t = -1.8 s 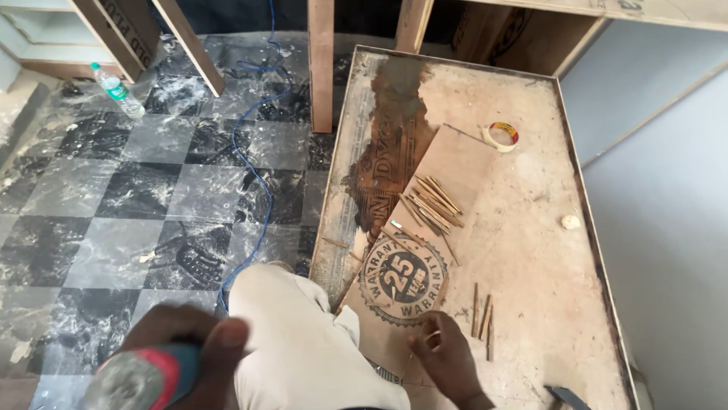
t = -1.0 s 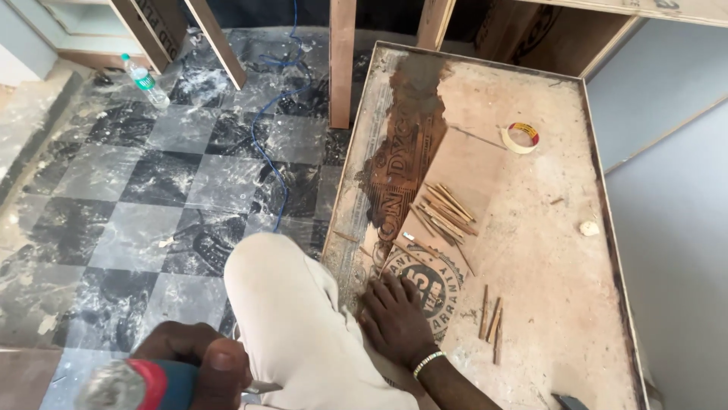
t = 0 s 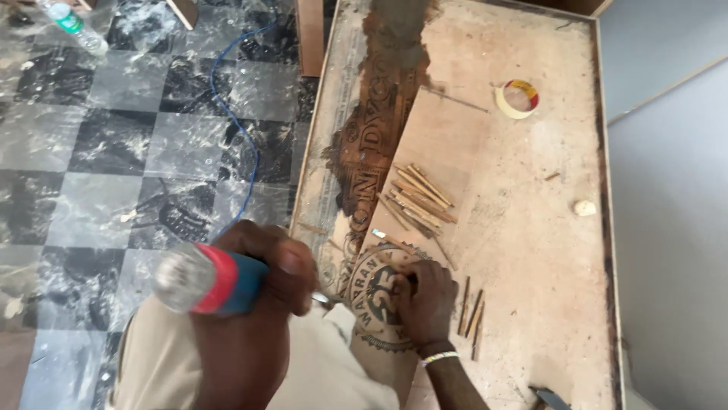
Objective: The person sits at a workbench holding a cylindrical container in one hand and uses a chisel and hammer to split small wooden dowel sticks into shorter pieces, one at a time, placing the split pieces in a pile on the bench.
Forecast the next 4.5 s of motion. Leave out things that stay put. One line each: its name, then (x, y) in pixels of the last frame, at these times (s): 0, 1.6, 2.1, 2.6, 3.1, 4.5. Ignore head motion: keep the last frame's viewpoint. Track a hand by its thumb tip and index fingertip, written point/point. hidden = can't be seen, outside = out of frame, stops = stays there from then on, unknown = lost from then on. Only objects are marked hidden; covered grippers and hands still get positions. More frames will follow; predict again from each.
chisel with blue and red handle: (241, 284) (396, 201) (396, 225) (396, 229) (385, 229) (370, 225)
hammer with wooden handle: (546, 402) outside (542, 403) (517, 290) (513, 256) (510, 290)
left hand: (310, 251)/(296, 267) (438, 200)/(428, 203) (439, 227)/(424, 223) (436, 230)/(421, 223) (429, 232)/(416, 220) (407, 224)/(392, 220)
right hand: (398, 275)/(404, 271) outside outside (544, 349)/(522, 326) (541, 329)/(555, 326) (508, 336)/(524, 327)

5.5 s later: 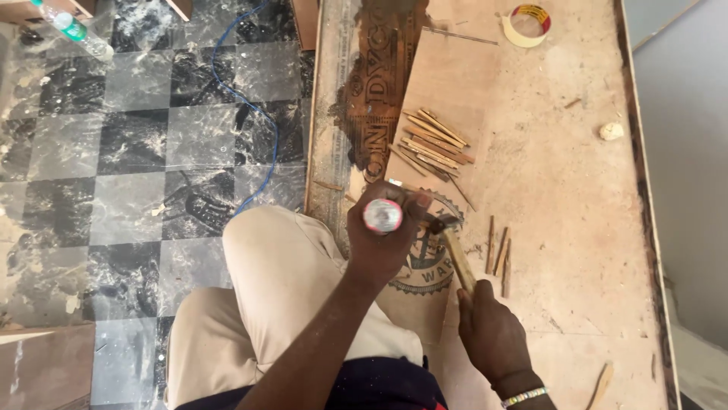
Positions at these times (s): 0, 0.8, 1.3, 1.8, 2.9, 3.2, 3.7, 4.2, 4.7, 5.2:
chisel with blue and red handle: (383, 216) (364, 185) (374, 183) (394, 189) (398, 190) (395, 187) (383, 178) (386, 183) (394, 189) (369, 165)
hammer with wooden handle: (462, 268) (465, 270) (466, 270) (465, 270) (464, 271) (467, 271) (466, 273) (466, 271) (468, 271) (483, 279)
left hand: (423, 197)/(410, 206) (402, 165)/(384, 188) (413, 169)/(394, 190) (431, 179)/(413, 190) (437, 185)/(418, 189) (434, 179)/(414, 185) (422, 170)/(409, 178) (426, 175)/(411, 182) (432, 180)/(411, 189) (409, 156)/(397, 173)
right hand: (462, 296)/(478, 300) (463, 299)/(481, 305) (464, 298)/(481, 308) (463, 298)/(479, 309) (460, 298)/(477, 307) (462, 297)/(479, 308) (462, 298)/(478, 307) (461, 298)/(477, 307) (465, 296)/(481, 307) (480, 300)/(485, 320)

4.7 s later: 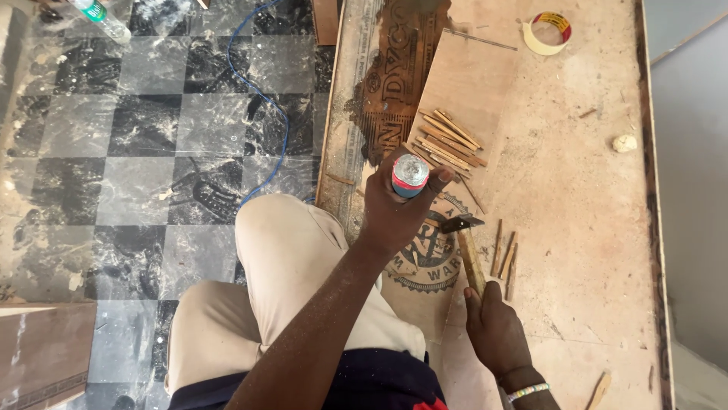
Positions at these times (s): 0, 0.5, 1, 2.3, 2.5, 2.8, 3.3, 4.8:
chisel with blue and red handle: (408, 180) (385, 155) (404, 159) (404, 169) (403, 169) (399, 168) (407, 174) (402, 177)
hammer with wooden handle: (473, 268) (489, 276) (467, 279) (474, 257) (481, 256) (480, 260) (482, 258) (479, 267)
left hand: (446, 173)/(425, 181) (426, 147)/(412, 164) (444, 155)/(433, 167) (443, 161)/(431, 171) (442, 160)/(434, 164) (435, 155)/(426, 161) (441, 159)/(425, 170) (438, 159)/(424, 172)
right hand: (469, 292)/(485, 303) (485, 296)/(489, 316) (463, 299)/(474, 313) (464, 271)/(474, 291) (472, 272)/(478, 293) (471, 275)/(476, 295) (475, 275)/(477, 295) (472, 285)/(471, 303)

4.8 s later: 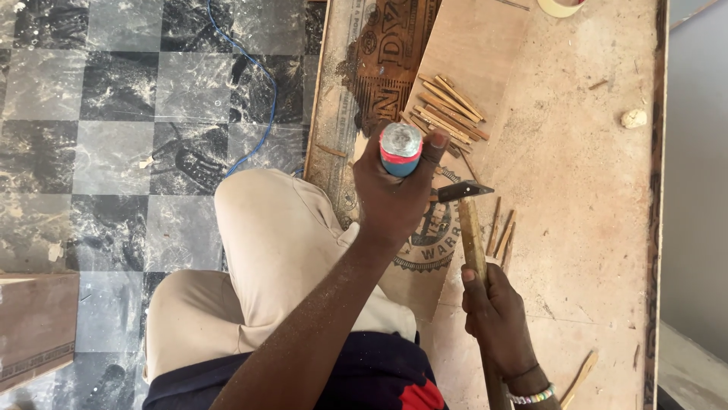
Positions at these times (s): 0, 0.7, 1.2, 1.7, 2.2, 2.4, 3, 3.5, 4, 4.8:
chisel with blue and red handle: (399, 155) (430, 176) (431, 180) (411, 165) (416, 165) (410, 161) (407, 166) (411, 170) (403, 170) (364, 170)
hammer with wooden handle: (474, 251) (520, 233) (543, 216) (608, 191) (522, 199) (609, 166) (545, 209) (452, 293) (458, 305) (458, 305)
short wooden stick: hidden hidden hidden hidden hidden hidden hidden (442, 210) (440, 212) (531, 221)
left hand: (440, 136)/(423, 150) (470, 166)/(449, 169) (463, 170)/(449, 153) (457, 159)/(438, 158) (452, 159)/(439, 144) (450, 157)/(435, 147) (452, 163)/(436, 170) (447, 172)/(433, 179) (439, 174)/(422, 179) (409, 170)/(390, 176)
right hand: (466, 269)/(464, 287) (515, 266)/(495, 272) (562, 274)/(587, 254) (577, 272)/(596, 252) (559, 255)/(589, 252) (590, 255)/(616, 250) (540, 258)/(548, 282) (451, 314)/(465, 328) (438, 215)/(441, 207) (525, 234)/(525, 236)

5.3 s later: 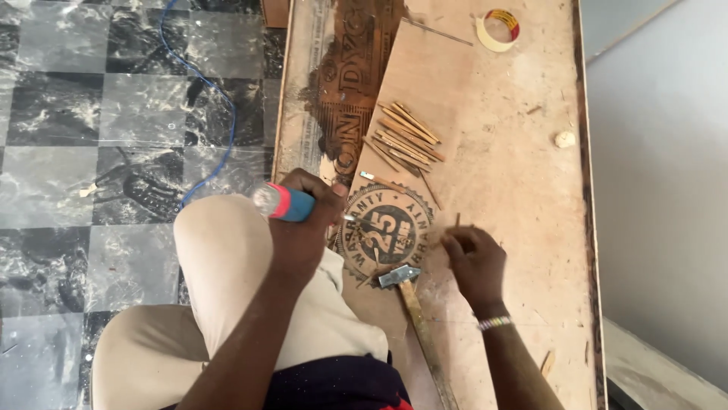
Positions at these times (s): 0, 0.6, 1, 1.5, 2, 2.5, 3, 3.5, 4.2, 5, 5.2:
chisel with blue and red handle: (296, 206) (291, 198) (330, 154) (401, 135) (392, 135) (394, 142) (406, 161) (399, 165) (400, 162) (339, 178) (311, 172)
hammer with wooden handle: (417, 322) (417, 322) (417, 322) (403, 323) (403, 323) (409, 316) (522, 189) (549, 151) (529, 207) (422, 300) (430, 322)
short wooden stick with white tip: (381, 182) (381, 199) (384, 209) stops
left hand: (339, 189)/(324, 200) (336, 180)/(321, 196) (378, 142)/(363, 156) (429, 146)/(418, 147) (421, 141)/(413, 146) (420, 138)/(414, 138) (431, 162)/(421, 159) (426, 161)/(416, 160) (425, 161)/(420, 154) (381, 174)/(364, 176) (354, 167)/(337, 170)
right hand: (449, 233)/(449, 231) (402, 211)/(406, 207) (419, 253)/(425, 241) (402, 351)/(419, 328) (401, 350)/(419, 331) (411, 350)/(420, 341) (523, 270)/(556, 195) (515, 276)/(525, 192) (519, 281)/(546, 206) (426, 304)/(432, 291) (424, 246)/(431, 228)

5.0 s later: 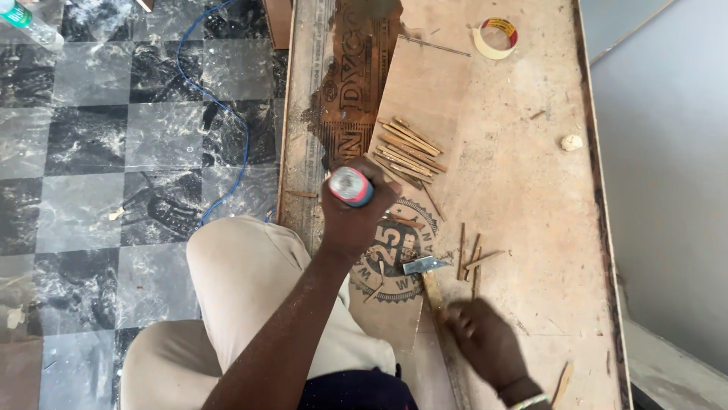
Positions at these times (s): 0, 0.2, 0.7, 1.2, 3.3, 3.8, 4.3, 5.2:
chisel with blue and red handle: (355, 190) (327, 185) (261, 286) (238, 263) hidden hidden (75, 290) (344, 136)
hammer with wooden handle: (439, 310) (444, 333) (444, 333) (444, 333) (444, 333) (444, 333) (444, 333) (437, 305)
short wooden stick with white tip: (403, 221) (405, 225) (413, 238) (441, 244) hidden hidden hidden hidden
long wooden stick: (562, 385) (562, 385) (562, 385) (562, 385) (607, 379) (562, 278) stops
left hand: (396, 185)/(379, 188) (369, 180)/(352, 183) (322, 267)/(302, 269) (271, 232)/(272, 243) unknown
right hand: (446, 314)/(453, 300) (442, 256)/(448, 237) (425, 251)/(417, 254) (456, 264)/(443, 259) (603, 364)/(613, 355) (442, 195)/(452, 184) (420, 213)/(421, 206) (439, 346)/(458, 328)

